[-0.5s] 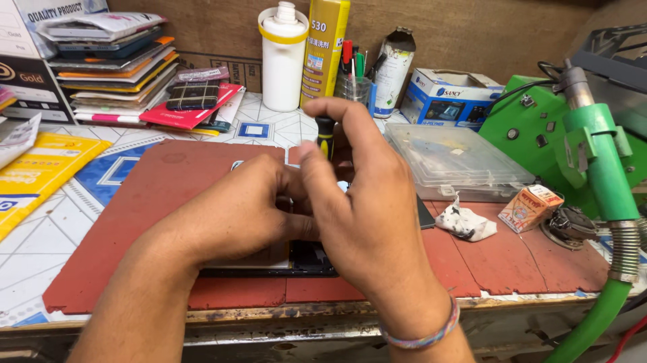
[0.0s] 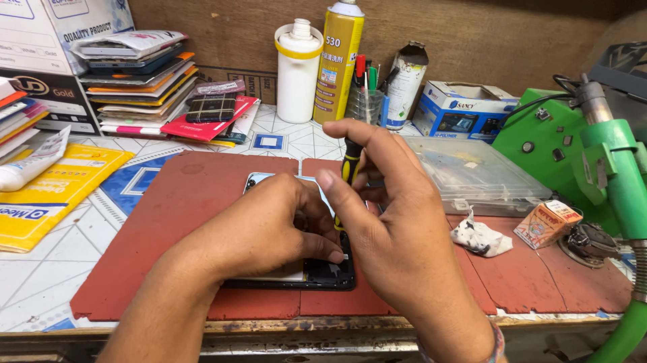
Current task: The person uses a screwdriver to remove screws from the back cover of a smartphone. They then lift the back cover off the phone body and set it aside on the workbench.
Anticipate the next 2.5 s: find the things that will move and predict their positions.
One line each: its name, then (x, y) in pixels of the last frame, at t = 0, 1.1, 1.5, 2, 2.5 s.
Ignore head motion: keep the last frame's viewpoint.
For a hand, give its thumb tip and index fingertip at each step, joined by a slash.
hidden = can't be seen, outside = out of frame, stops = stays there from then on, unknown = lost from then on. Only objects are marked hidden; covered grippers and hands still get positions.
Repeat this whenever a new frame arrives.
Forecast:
left hand: (339, 260)/(325, 240) (325, 255)/(329, 242) (321, 259)/(329, 246) (322, 262)/(331, 247) (329, 273)/(328, 257)
right hand: (332, 179)/(334, 129) (332, 193)/(338, 122) (332, 193)/(335, 127) (339, 191)/(334, 131) (328, 196)/(335, 138)

